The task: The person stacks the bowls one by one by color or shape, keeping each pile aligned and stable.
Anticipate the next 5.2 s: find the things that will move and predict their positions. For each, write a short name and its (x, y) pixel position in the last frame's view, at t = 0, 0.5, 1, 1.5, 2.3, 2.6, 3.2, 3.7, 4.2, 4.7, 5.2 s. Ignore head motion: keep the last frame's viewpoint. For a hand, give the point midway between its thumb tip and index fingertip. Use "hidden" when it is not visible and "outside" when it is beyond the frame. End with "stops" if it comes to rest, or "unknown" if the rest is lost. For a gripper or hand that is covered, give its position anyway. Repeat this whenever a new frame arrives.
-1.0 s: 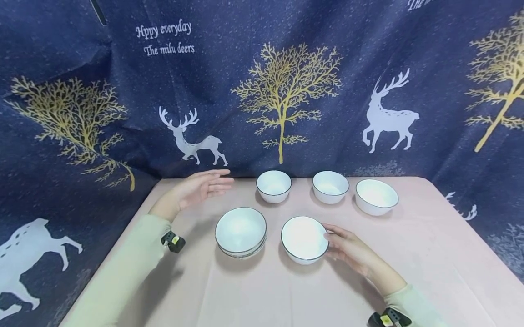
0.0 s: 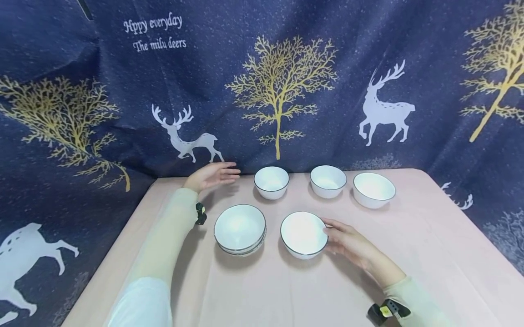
white bowl with dark rim: (271, 183) (271, 183) (271, 183) (272, 182) (270, 182) (263, 180) (253, 178) (242, 180) (235, 182) (234, 180) (241, 180)
left hand: (231, 164) (248, 171) (256, 179) (256, 180) (254, 179) (247, 177) (237, 175) (226, 178) (218, 181) stops

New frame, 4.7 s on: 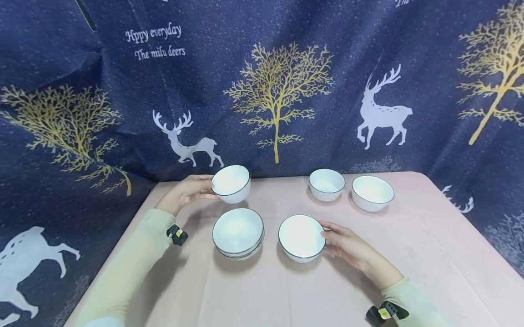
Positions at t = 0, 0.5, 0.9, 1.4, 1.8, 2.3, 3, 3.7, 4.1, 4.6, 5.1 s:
white bowl with dark rim: (232, 183) (238, 183) (250, 185) (259, 191) (270, 197) (286, 207) (301, 224) (304, 230) stops
left hand: (216, 184) (220, 182) (231, 184) (240, 188) (252, 193) (266, 203) (279, 217) (282, 222) (284, 223) (284, 224) (283, 228)

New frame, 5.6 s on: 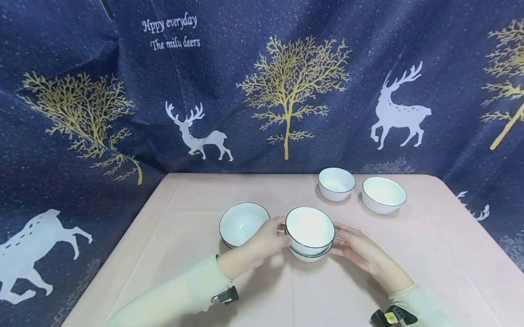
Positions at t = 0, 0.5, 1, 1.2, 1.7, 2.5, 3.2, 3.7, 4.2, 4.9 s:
right hand: (332, 230) (332, 229) (332, 230) (332, 230) (333, 228) (389, 199) (429, 191) (424, 187) (404, 191) (402, 197)

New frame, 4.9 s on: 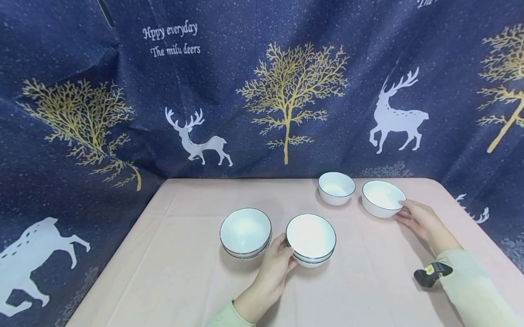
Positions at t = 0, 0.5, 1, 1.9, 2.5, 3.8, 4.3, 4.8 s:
white bowl with dark rim: (383, 199) (382, 198) (382, 198) (383, 196) (375, 196) (342, 192) (329, 197) (319, 205)
right hand: (402, 200) (402, 197) (402, 198) (406, 198) (395, 194) (362, 186) (349, 189) (336, 195)

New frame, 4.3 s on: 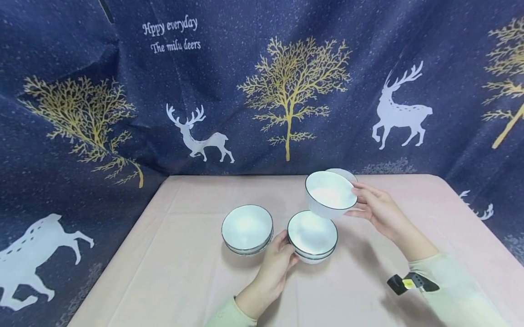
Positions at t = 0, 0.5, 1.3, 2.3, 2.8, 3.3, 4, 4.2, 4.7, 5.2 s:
white bowl with dark rim: (331, 194) (321, 202) (311, 216) (310, 225) (311, 226) (313, 228) stops
left hand: (289, 240) (290, 240) (291, 237) (283, 232) (283, 230) (287, 232) stops
right hand: (351, 186) (338, 191) (330, 201) (325, 207) (327, 209) (327, 210) (328, 215) (332, 211) (354, 192) (363, 184)

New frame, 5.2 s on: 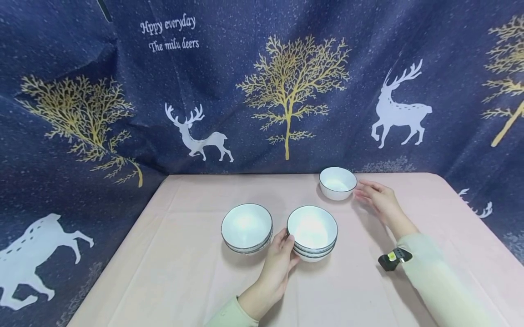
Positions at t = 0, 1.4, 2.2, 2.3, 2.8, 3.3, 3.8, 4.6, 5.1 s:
white bowl with dark rim: (337, 183) (337, 183) (335, 182) (335, 182) (336, 184) (337, 185) (335, 186) (328, 194) (322, 200)
right hand: (362, 183) (354, 185) (352, 182) (352, 182) (355, 183) (358, 182) (352, 183) (348, 188) (341, 191)

